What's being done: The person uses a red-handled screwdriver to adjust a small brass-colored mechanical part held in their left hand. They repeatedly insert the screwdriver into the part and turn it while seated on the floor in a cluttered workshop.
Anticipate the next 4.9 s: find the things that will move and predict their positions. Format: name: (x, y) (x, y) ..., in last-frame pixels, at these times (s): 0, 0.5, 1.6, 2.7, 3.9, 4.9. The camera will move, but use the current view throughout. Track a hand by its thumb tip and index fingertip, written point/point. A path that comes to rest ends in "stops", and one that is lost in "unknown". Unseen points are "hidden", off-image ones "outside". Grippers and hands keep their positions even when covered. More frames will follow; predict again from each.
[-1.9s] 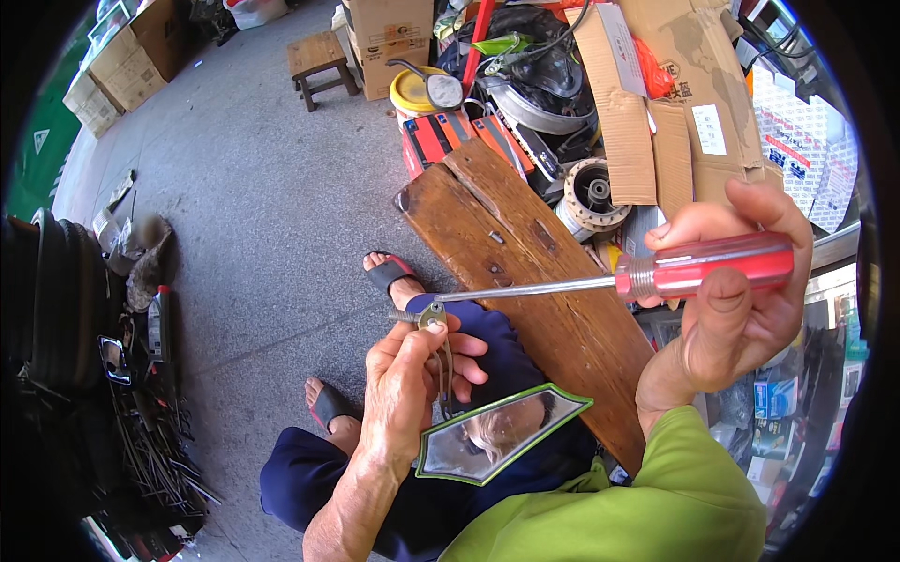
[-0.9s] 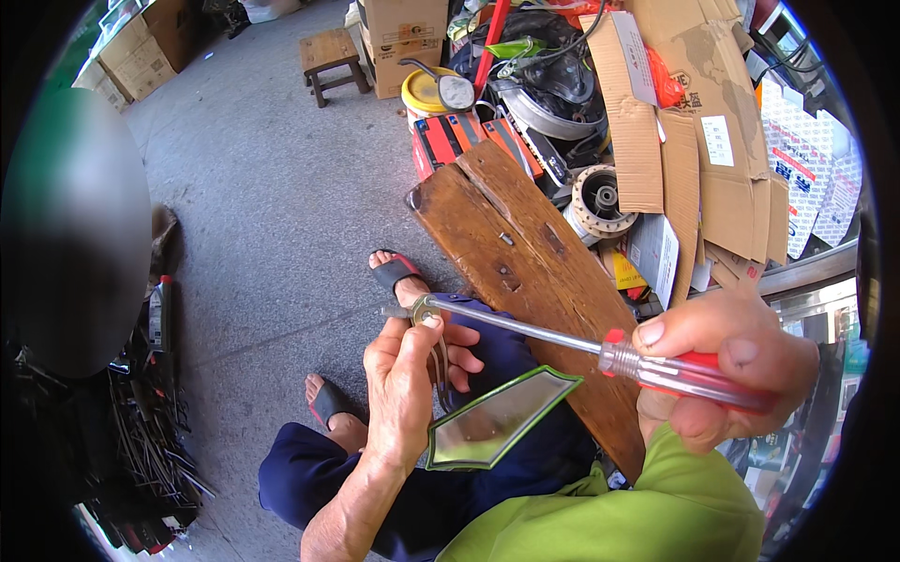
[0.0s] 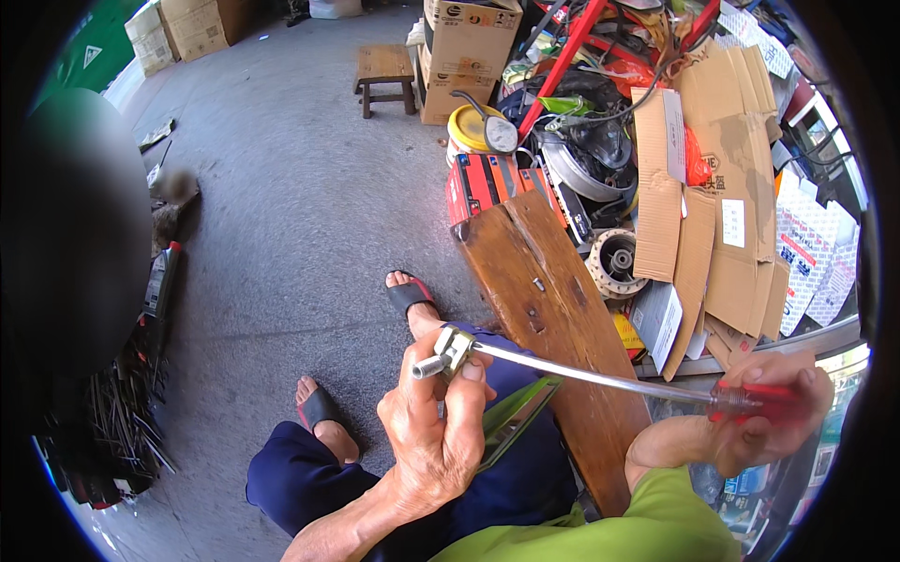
red-handled screwdriver: (658, 392) (658, 391) (649, 387) (644, 363) (669, 364) (549, 283)
green rear-view mirror with brass-colored bracket: (515, 417) (510, 401) (509, 402) (508, 411) (498, 460) (494, 450)
left hand: (464, 361)/(459, 337) (470, 370)/(459, 342) (462, 360)/(454, 333) (463, 352)/(458, 325) (495, 351)/(497, 358) (497, 355)/(496, 347)
right hand: (747, 442)/(810, 364) (762, 439)/(806, 374) (760, 448)/(801, 367) (747, 415)/(801, 315) (758, 401)/(817, 307) (545, 287)/(552, 281)

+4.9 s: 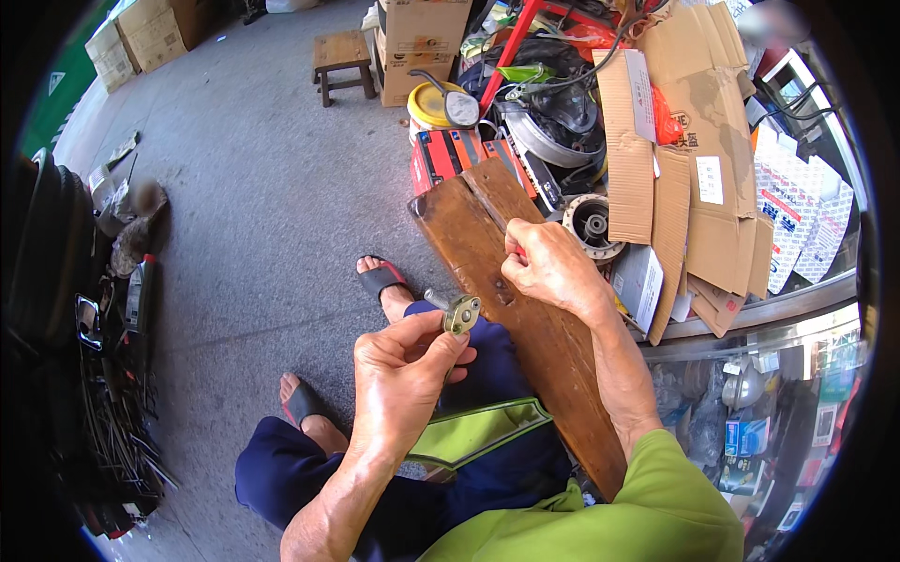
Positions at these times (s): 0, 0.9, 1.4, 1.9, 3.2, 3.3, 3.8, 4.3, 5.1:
red-handled screwdriver: (517, 253) (540, 320) (539, 318) (535, 307) (564, 298) (577, 293) (643, 267) (640, 296) (619, 288)
green rear-view mirror with brass-colored bracket: (471, 433) (489, 430) (485, 433) (493, 434) (489, 431) (489, 430) (507, 415) (525, 416) (535, 413)
small metal screw: hidden (473, 332) (474, 340) (473, 335) (455, 315) (455, 317) (446, 312) (452, 317) (455, 315)
left hand: (464, 332)/(463, 323) (471, 329)/(477, 323) (472, 331)/(478, 325) (481, 334)/(482, 327) (457, 330)/(474, 325) (458, 330)/(474, 325) (448, 328)/(460, 320) (455, 327)/(467, 322) (455, 326)/(469, 322)
right hand: (513, 257)/(521, 251) (491, 329)/(483, 320) (491, 335)/(481, 325) (488, 326)/(490, 313) (503, 300)/(508, 298) (623, 247)/(605, 246) (773, 234)/(686, 207) (829, 250)/(774, 270) (825, 236)/(749, 264)

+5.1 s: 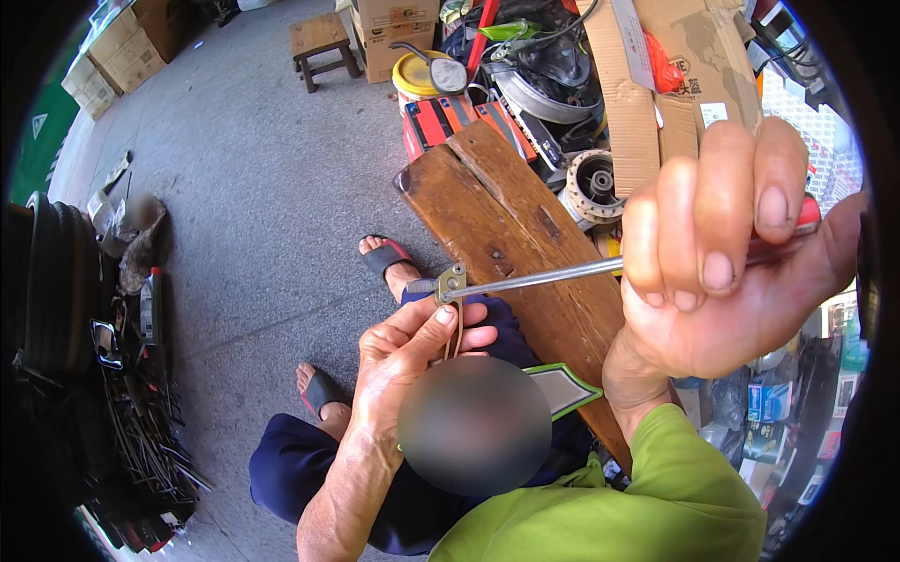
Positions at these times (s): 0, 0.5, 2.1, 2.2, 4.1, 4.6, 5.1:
red-handled screwdriver: (613, 264) (590, 221) (604, 307) (600, 309) hidden hidden (559, 271)
green rear-view mirror with brass-colored bracket: (541, 395) (502, 386) (473, 402) (473, 403) (499, 344) (499, 339) (476, 372)
small metal screw: (447, 295) (424, 285) (427, 294) (427, 294) hidden hidden hidden
left hand: (448, 307)/(465, 300) (427, 300)/(439, 283) (398, 285)/(435, 292) (400, 286)/(434, 291) (436, 267)/(445, 276) (430, 263)/(435, 259) (409, 274)/(406, 261)

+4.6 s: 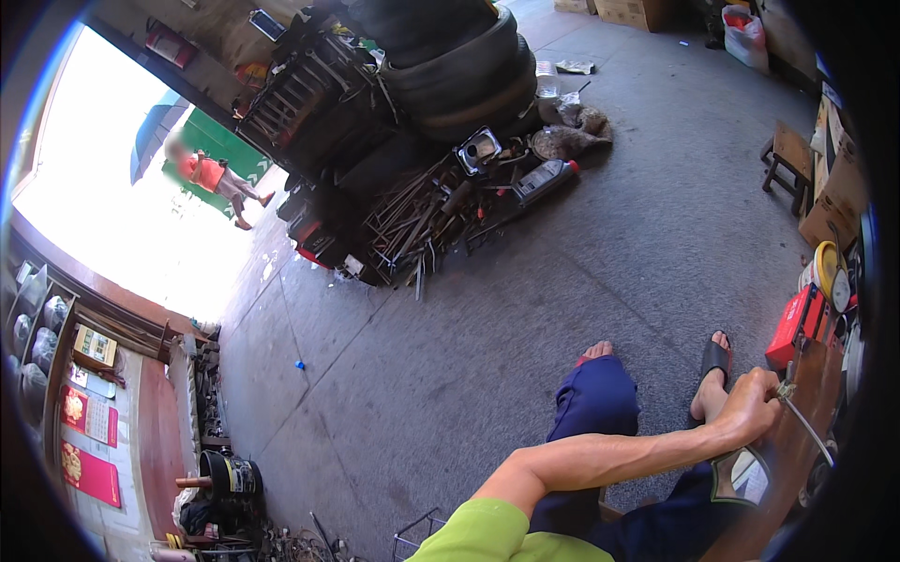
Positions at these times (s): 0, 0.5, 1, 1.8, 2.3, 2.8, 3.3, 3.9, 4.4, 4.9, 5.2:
green rear-view mirror with brass-colored bracket: (744, 475) (735, 473) (760, 416) (771, 395) (773, 398) (754, 405) (748, 398) (754, 362) (768, 347) (777, 345) (776, 347)
left hand: (776, 397)/(778, 398) (777, 390)/(779, 383) (777, 335)/(774, 331) (778, 342)/(772, 329) (779, 323)/(774, 332) (772, 310)/(763, 322) (767, 290)/(760, 304) (763, 251)/(754, 265) (764, 238)/(758, 251) (769, 234)/(766, 256) (770, 238)/(769, 252)

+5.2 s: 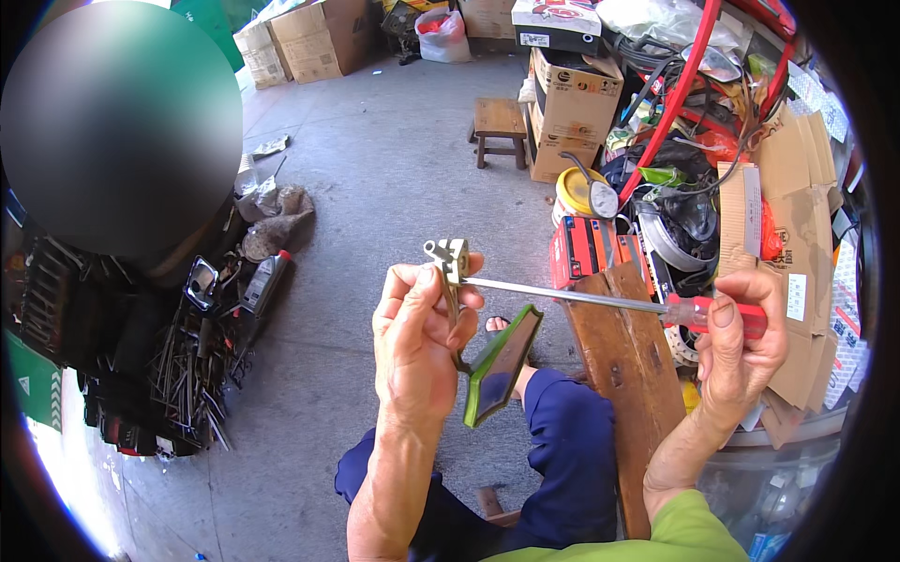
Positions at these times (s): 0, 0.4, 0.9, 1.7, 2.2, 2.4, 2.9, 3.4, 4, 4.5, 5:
red-handled screwdriver: (630, 303) (633, 311) (633, 311) (641, 310) (680, 371) (622, 385) (646, 364) (671, 340) (683, 326) (682, 318) (670, 299)
green rear-view mirror with brass-colored bracket: (499, 365) (498, 367) (501, 371) (488, 363) (508, 378) (530, 377) (544, 415) (531, 412) (534, 414) (532, 408) (514, 398)
left hand: (428, 271)/(434, 285) (423, 276)/(435, 277) (433, 279)/(441, 283) (457, 283)/(457, 282) (476, 290)/(483, 263) (496, 301)/(509, 278) (540, 329)/(550, 277) (505, 311)/(512, 268) (467, 312)/(491, 258) (478, 319)/(493, 261) (450, 315)/(461, 257)
right hand: (714, 308)/(726, 284) (702, 315)/(730, 273) (716, 312)/(738, 265) (707, 315)/(726, 274) (691, 317)/(692, 309) (583, 361)/(596, 331) (571, 347)/(578, 309) (716, 295)/(704, 278) (829, 306)/(801, 279) (824, 294)/(797, 268) (753, 314)/(774, 259)

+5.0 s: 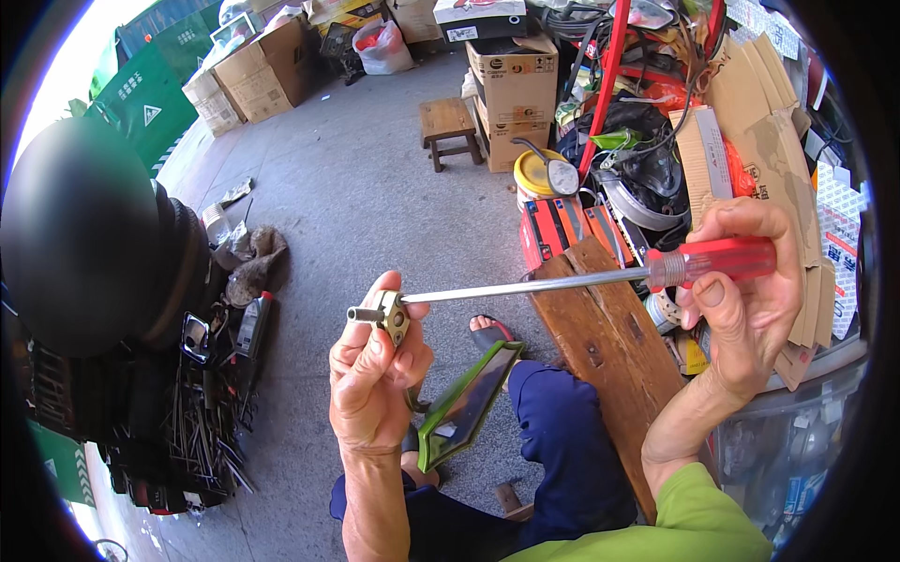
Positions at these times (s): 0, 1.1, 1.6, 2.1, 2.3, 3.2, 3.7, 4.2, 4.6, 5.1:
red-handled screwdriver: (605, 277) (592, 276) (599, 276) (589, 274) (587, 274) (605, 282) (607, 283) (604, 279) (594, 276) (588, 287)
right hand: (707, 276)/(728, 203) (711, 246)/(710, 197) (707, 249)/(716, 195) (702, 252)/(714, 189) (703, 263)/(715, 183) (716, 248)/(732, 199) (707, 262)/(735, 191) (701, 257)/(720, 194) (673, 253)/(706, 180) (663, 285)/(694, 180)

